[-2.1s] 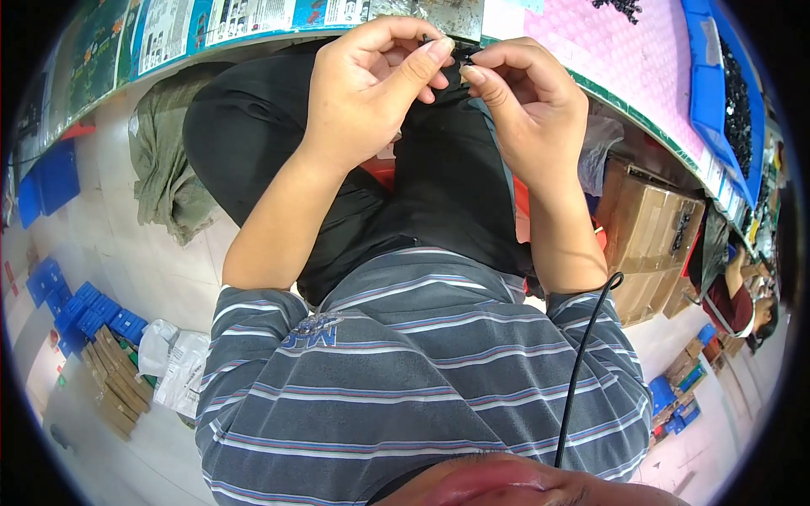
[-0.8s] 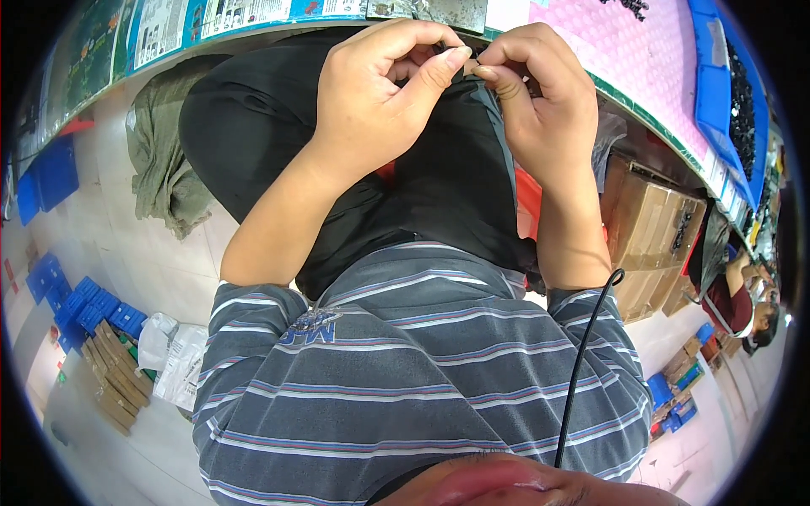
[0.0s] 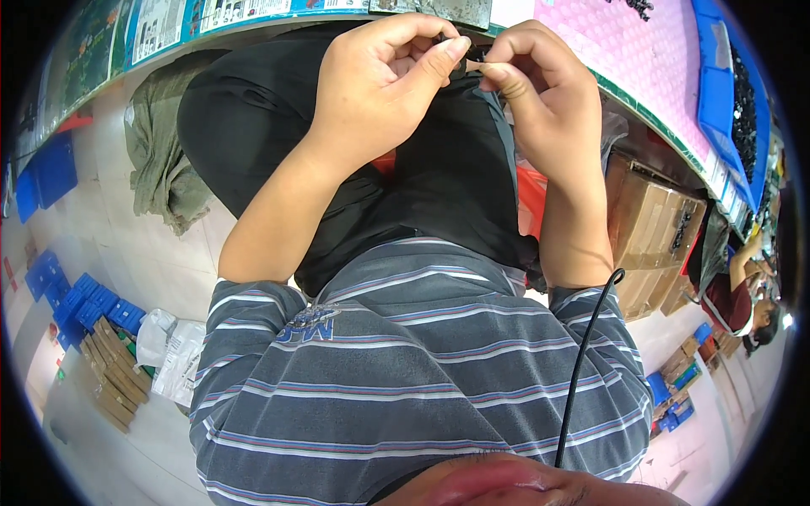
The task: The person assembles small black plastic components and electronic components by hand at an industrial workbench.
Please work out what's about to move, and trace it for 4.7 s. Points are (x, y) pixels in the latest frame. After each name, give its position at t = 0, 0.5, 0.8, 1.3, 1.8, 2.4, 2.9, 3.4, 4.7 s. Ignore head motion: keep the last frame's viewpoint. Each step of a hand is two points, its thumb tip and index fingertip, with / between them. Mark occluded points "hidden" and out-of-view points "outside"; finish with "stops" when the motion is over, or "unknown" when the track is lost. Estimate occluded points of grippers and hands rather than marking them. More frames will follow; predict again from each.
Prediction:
black plastic housing: (457, 44) (461, 37) (461, 41) (462, 49) (459, 47) (459, 46) (456, 46) (453, 46) (476, 13)
small black plastic part: (482, 57) (490, 55) (486, 58) (494, 50) (489, 49) (491, 49) (487, 48) (486, 53) (495, 11)
left hand: (464, 52)/(460, 48) (451, 41)/(454, 30) unknown
right hand: (488, 64)/(494, 64) (497, 59)/(494, 46) (496, 60)/(484, 45) (502, 58)/(495, 38) (497, 56)/(495, 43) (498, 54)/(496, 47) (497, 54)/(494, 53) (494, 57)/(493, 56) (510, 18)/(495, 10)

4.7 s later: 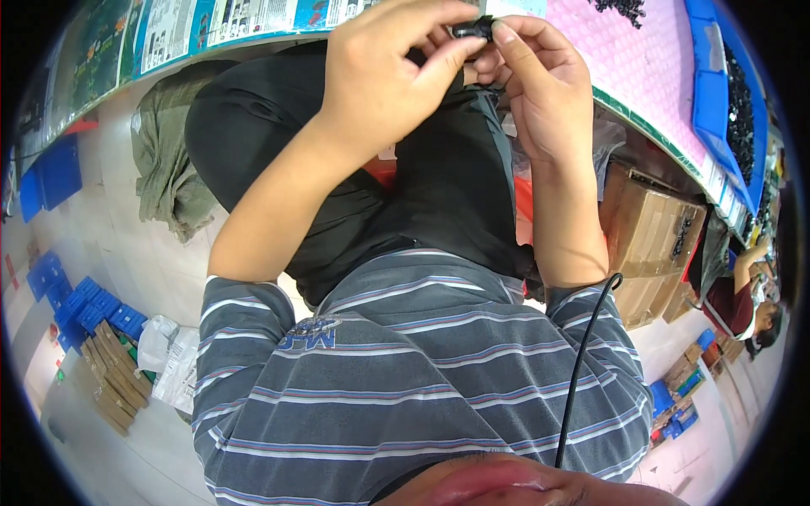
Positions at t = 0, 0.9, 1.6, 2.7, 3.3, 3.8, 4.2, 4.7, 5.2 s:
black plastic housing: (471, 29) outside hidden hidden hidden hidden hidden hidden hidden
small black plastic part: (489, 27) outside hidden hidden hidden hidden hidden hidden hidden
left hand: (472, 44)/(474, 15) (473, 0)/outside outside outside stops
right hand: (503, 33)/(490, 25) (569, 20)/(550, 14) (574, 6)/(561, 5) (577, 1)/outside outside unknown

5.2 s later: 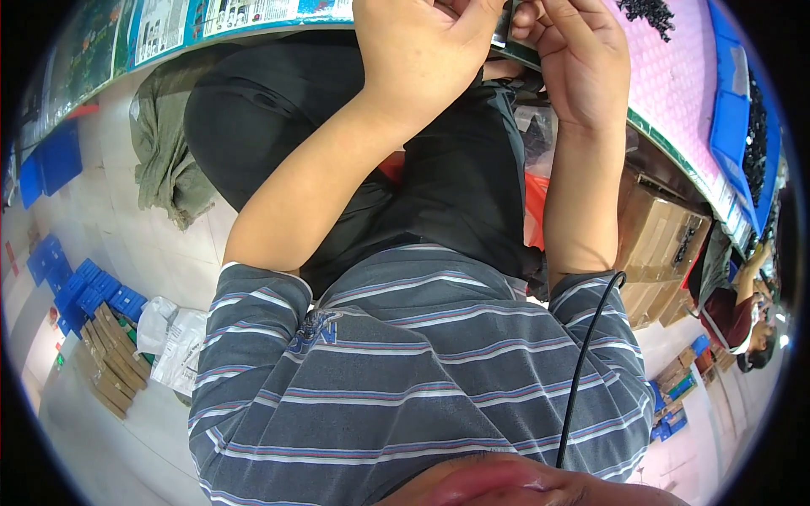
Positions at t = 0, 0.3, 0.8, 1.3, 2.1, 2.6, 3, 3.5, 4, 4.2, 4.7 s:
black plastic housing: hidden hidden (516, 8) (638, 69) hidden hidden hidden hidden hidden hidden hidden
black plastic housing: hidden hidden hidden hidden hidden hidden hidden outside (489, 54) (481, 47) (486, 46)
left hand: outside outside (504, 12)/outside (524, 73)/(520, 47) outside outside outside outside (491, 76)/(485, 56) (486, 71)/(480, 51) (478, 58)/(483, 37)
right hand: outside outside (552, 18)/(537, 10) (658, 90)/(646, 78) (614, 1)/(617, 1) (615, 4)/(616, 1) (635, 9)/(633, 2) (617, 24)/(625, 30) (511, 50)/(525, 37) (504, 54)/(514, 44) (507, 55)/(511, 44)

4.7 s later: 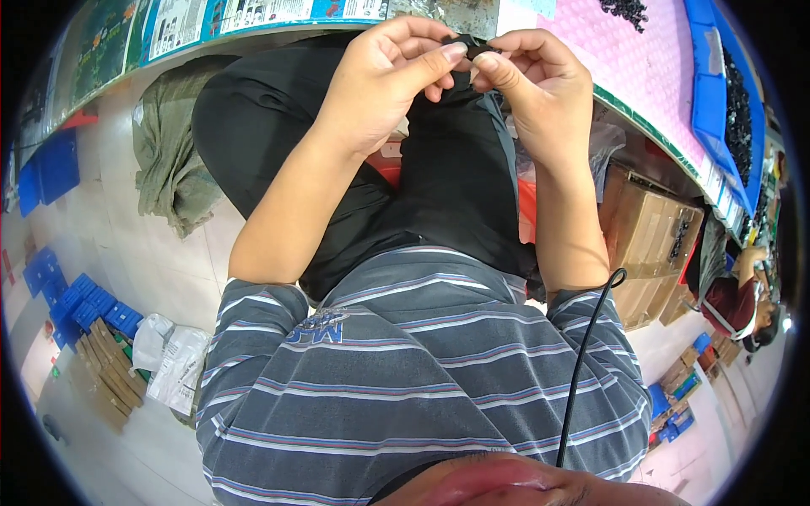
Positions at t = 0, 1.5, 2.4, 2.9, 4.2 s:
black plastic housing: (464, 46) (457, 44) (459, 48) (480, 44) (497, 3)
left hand: (457, 56)/(462, 38) (441, 42)/(458, 34) (477, 66)/(477, 49) (479, 55)/(485, 38) outside
right hand: (483, 52)/(487, 42) (485, 67)/(486, 58) (492, 58)/(487, 37) (503, 45)/(488, 38) outside

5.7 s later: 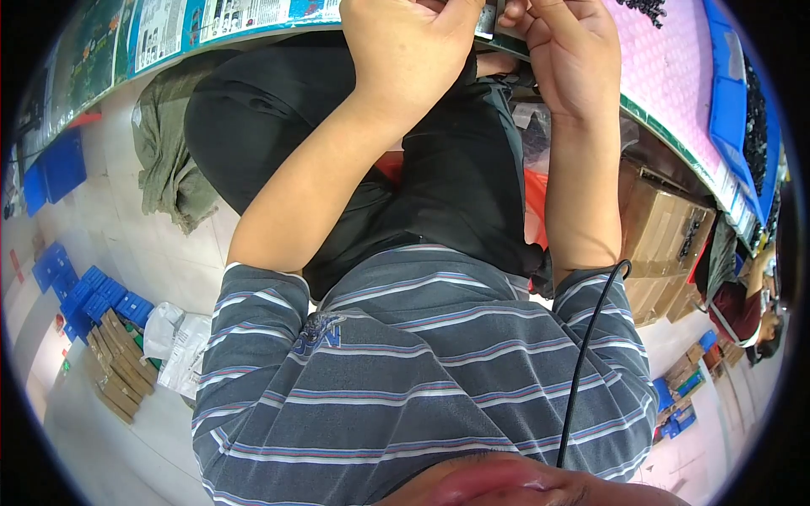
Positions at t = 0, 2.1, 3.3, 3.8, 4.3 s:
black plastic housing: hidden hidden (500, 4) (521, 36) hidden
left hand: outside outside (489, 9)/outside (506, 47)/(501, 19) outside

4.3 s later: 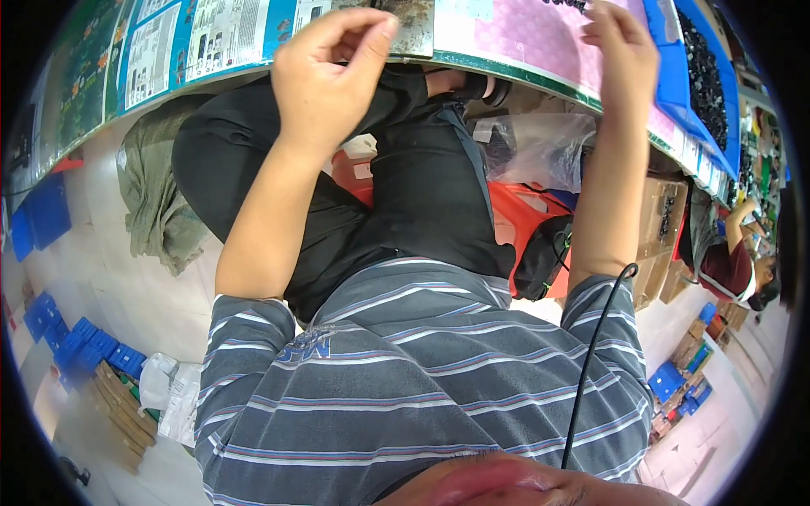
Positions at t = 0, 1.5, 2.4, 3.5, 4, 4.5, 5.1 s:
black plastic housing: hidden (388, 51) (417, 64) (412, 51) (415, 54) (422, 49) (424, 37)
small black plastic part: hidden hidden hidden (438, 51) (443, 52) (440, 42) (439, 33)
left hand: (388, 30)/(384, 17) (392, 58)/(386, 40) (416, 67)/(413, 50) (409, 60)/(400, 42) (414, 61)/(407, 43) (423, 60)/(417, 57) (426, 45)/(418, 28)
right hand: (605, 11)/(601, 6) (442, 56)/(439, 50) (427, 71)/(423, 66) (444, 62)/(445, 54) (447, 61)/(448, 52) (458, 32)/(447, 36) (455, 27)/(450, 30)

